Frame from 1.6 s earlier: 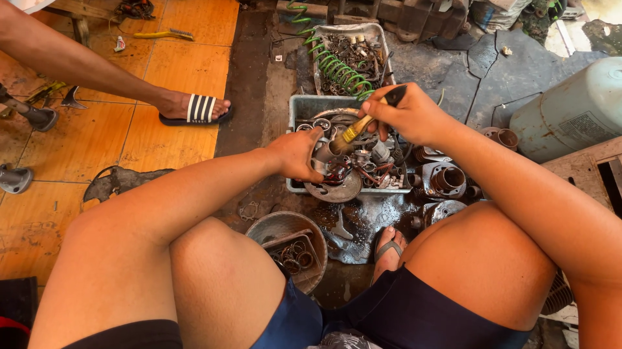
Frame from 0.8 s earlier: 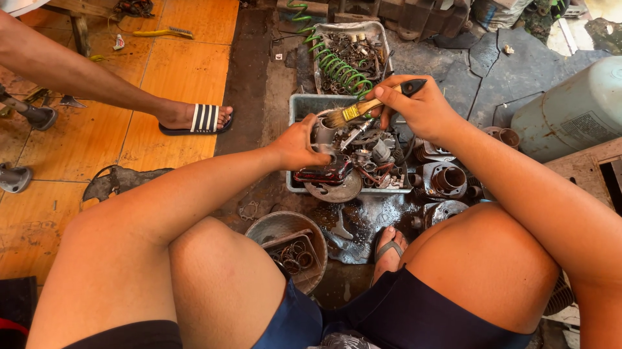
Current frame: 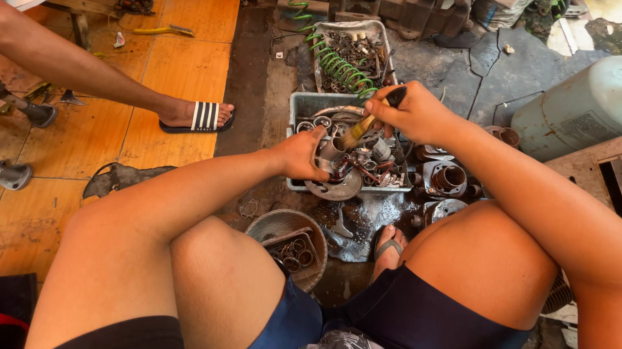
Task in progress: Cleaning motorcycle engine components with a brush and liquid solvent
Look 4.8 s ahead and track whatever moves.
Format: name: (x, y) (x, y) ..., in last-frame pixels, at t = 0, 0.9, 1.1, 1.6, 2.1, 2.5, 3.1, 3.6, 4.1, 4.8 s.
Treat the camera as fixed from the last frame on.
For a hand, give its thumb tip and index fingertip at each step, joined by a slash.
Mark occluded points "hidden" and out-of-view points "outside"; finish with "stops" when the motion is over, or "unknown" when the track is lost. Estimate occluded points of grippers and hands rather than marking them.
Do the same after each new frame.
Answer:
paintbrush with yellow and black handle: (367, 122) (373, 114) (375, 113) (371, 117) (371, 113) (372, 114) (376, 103) (372, 114) stops
silver carburetor body: (330, 155) (333, 156) (335, 153) (333, 153) (334, 151) (333, 148) (333, 145) (332, 148) (330, 144) (329, 142)
left hand: (330, 180)/(326, 144) (333, 178)/(331, 144) (332, 180)/(330, 144) (333, 176)/(330, 141) (333, 178)/(332, 142) (332, 173)/(329, 138) (332, 173)/(330, 138) (331, 173)/(329, 139) (332, 171)/(326, 130) (335, 165)/(325, 128)
right hand: (371, 106)/(370, 118) (376, 93)/(371, 110) (380, 96)/(380, 110) (372, 99)/(372, 114) (373, 91)/(368, 109) (375, 95)/(372, 110) (378, 92)/(378, 103) (375, 96)/(372, 109) (370, 100)/(370, 113) (373, 99)/(367, 113)

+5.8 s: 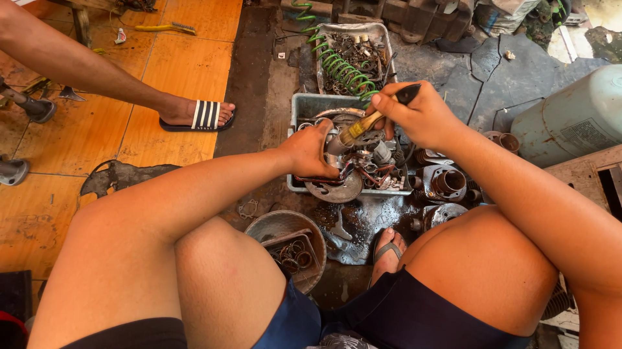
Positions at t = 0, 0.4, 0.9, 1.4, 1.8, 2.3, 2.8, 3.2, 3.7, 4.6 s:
paintbrush with yellow and black handle: (370, 119) (366, 123) (363, 116) (362, 124) (367, 114) (374, 109) (376, 108) (370, 117) stops
right hand: (373, 98)/(369, 117) (366, 110)/(366, 127) (363, 97)/(358, 113) (361, 113)/(358, 126) (367, 95)/(363, 111) (377, 89)/(372, 104) (382, 92)/(377, 106) (375, 100)/(373, 114) stops

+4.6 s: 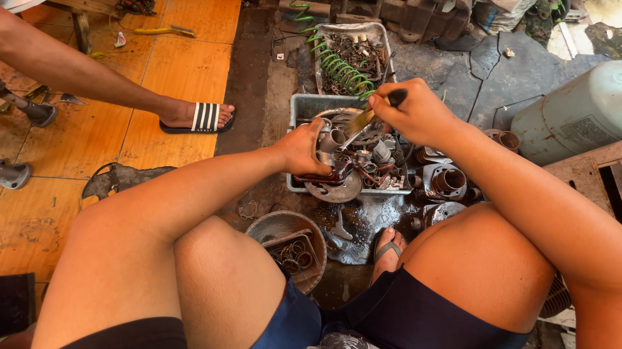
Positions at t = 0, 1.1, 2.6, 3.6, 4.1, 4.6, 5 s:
paintbrush with yellow and black handle: (368, 115) (365, 115) (369, 99) (340, 109) (339, 118) (340, 119) (345, 115)
silver carburetor body: (329, 144) (330, 143) (310, 142) (320, 139) stops
left hand: (330, 172)/(325, 132) (331, 170)/(325, 133) (305, 157)/(306, 122) (320, 137)/(322, 117) (336, 148)/(341, 135) (320, 171)/(352, 155) (324, 176)/(353, 159)
right hand: (374, 102)/(371, 114) (372, 101)/(370, 111) (360, 101)/(360, 102) (349, 122)/(349, 120) (350, 141)/(346, 130) (351, 143)/(346, 130) (351, 132)/(351, 126)

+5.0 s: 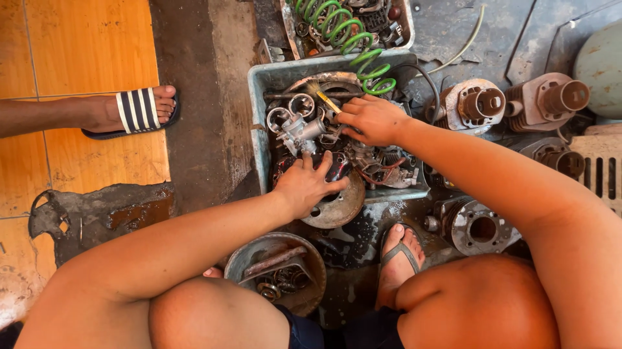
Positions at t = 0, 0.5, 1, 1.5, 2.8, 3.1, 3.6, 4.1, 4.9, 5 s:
paintbrush with yellow and black handle: (331, 105) (347, 171) (354, 127) (394, 63) (350, 123) (344, 123) (352, 123) (353, 125) (403, 219) (385, 266)
black oily metal cover pan: (321, 173) (312, 171) (288, 162) (278, 110) (269, 124) stops
round metal clutch bell with holes: (332, 201) (328, 199) (335, 177) (362, 104) (320, 130) stops
metal intake flange with rectangular port: hidden hidden hidden hidden hidden hidden (300, 154) (299, 152) (299, 210) (298, 221)
left hand: (310, 206)/(347, 177) (290, 170)/(296, 149) (272, 158)/(277, 153) (241, 128)/(242, 121) (300, 199)/(311, 193) (305, 184)/(311, 177) (309, 181)/(310, 174) (302, 179)/(299, 176) (299, 234)/(307, 183) (300, 248)/(305, 201)
right hand: (342, 132)/(342, 120) (347, 234)/(350, 209) (356, 188)/(357, 168) (375, 122)/(384, 108) (345, 170)/(349, 160) (340, 170)/(345, 161) (346, 167)/(352, 160) (348, 169)/(354, 160) (406, 214)/(390, 195) (392, 259)/(380, 246)

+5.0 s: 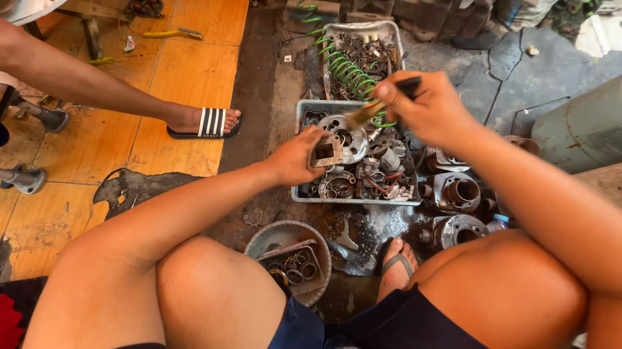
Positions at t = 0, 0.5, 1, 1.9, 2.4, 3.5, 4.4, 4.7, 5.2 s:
paintbrush with yellow and black handle: (376, 106) (365, 142) (367, 144) (366, 147) (368, 159) (398, 140) (386, 139) (391, 158) (391, 143)
metal intake flange with rectangular port: (325, 151) (334, 165) (338, 166) (337, 169) (336, 167) (347, 186) (380, 183) (379, 195) (384, 180)
clear plastic bottle with blue cap: (497, 225) (497, 225) (497, 225) (497, 225) (497, 225) (497, 225) (497, 225) (482, 248) (519, 206)
left hand: (322, 173)/(331, 137) (342, 189)/(336, 156) (350, 191)/(339, 155) (345, 193)/(340, 155) (346, 194)/(339, 159) (351, 213)/(358, 170) (389, 205)/(383, 172) (383, 214)/(380, 184) (388, 198)/(384, 171)
right hand: (379, 90)/(374, 99) (367, 136)/(369, 137) (373, 133)/(372, 139) (370, 137)/(370, 141) (370, 146)/(369, 152) (400, 146)/(399, 140) (527, 229)/(537, 228) (476, 262)/(509, 257) (497, 211)/(519, 204)

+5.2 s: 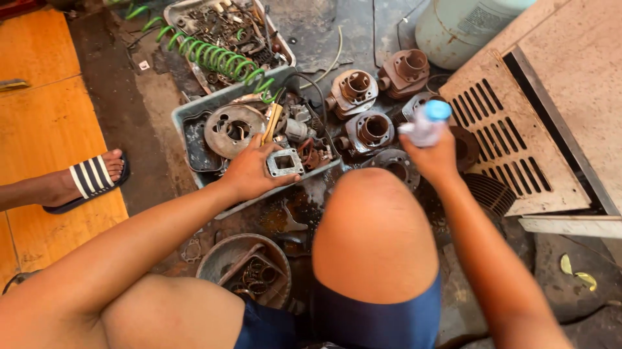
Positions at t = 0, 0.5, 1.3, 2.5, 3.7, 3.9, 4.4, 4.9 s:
paintbrush with yellow and black handle: (273, 122) (238, 127) (210, 157) (231, 162) (190, 114) stops
metal intake flange with rectangular port: (284, 163) (262, 165) (238, 188) hidden hidden hidden hidden hidden
clear plastic bottle with blue cap: (426, 126) (284, 125) (279, 142) (274, 127) (201, 151) (193, 158) (204, 165) (203, 174)
left hand: (294, 181)/(282, 153) (278, 183)/(263, 152) (252, 207)/(236, 174) (252, 202)/(234, 178) (216, 146)/(215, 133) (211, 140)/(221, 143) (225, 157)/(221, 149) (225, 172)/(226, 159)
right hand: (407, 140)/(424, 125) (293, 109)/(294, 117) (295, 129)/(301, 127) (294, 144)/(287, 125) (283, 123)/(260, 112) (280, 117)/(264, 113) (287, 114)/(281, 110) (302, 125)/(275, 118)

